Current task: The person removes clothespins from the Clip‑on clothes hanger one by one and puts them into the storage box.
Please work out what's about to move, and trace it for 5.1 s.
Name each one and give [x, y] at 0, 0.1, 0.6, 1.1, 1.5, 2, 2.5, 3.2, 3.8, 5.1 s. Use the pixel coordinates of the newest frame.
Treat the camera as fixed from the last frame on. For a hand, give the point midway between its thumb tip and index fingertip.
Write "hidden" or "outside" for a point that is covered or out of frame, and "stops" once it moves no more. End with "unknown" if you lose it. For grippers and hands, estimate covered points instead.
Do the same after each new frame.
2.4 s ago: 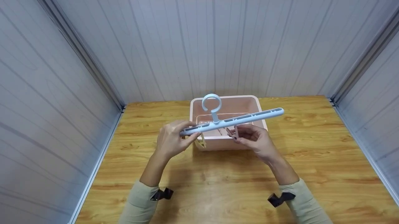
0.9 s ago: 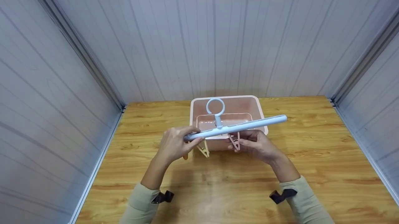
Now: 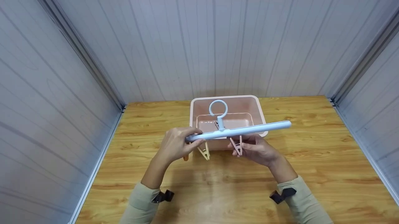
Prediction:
light blue clip-on hanger: [224, 133] [224, 133] [224, 133] [222, 130] [222, 131] [220, 129] [217, 128] [215, 129] [215, 130] [212, 124]
pink clothespin: [237, 146] [237, 146] [236, 146] [240, 142] [240, 142] [238, 138] [237, 135] [236, 134] [237, 133] [239, 126]
right hand: [233, 141] [233, 141] [232, 141] [236, 137] [236, 139] [233, 134] [231, 131] [232, 131] [232, 130] [235, 124]

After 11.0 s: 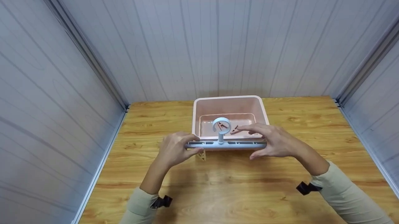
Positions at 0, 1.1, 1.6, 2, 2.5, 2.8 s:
light blue clip-on hanger: hidden [226, 147] [228, 147] [232, 146] [239, 146] [246, 144]

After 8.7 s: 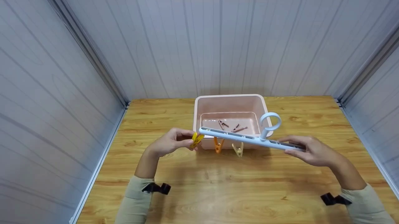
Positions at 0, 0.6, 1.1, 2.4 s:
dark yellow clothespin: [197, 139] [197, 143] [198, 138] [199, 130]
left hand: [196, 140] [196, 143] [198, 139] [198, 132]
right hand: [279, 146] [280, 148] [278, 147] [270, 147]

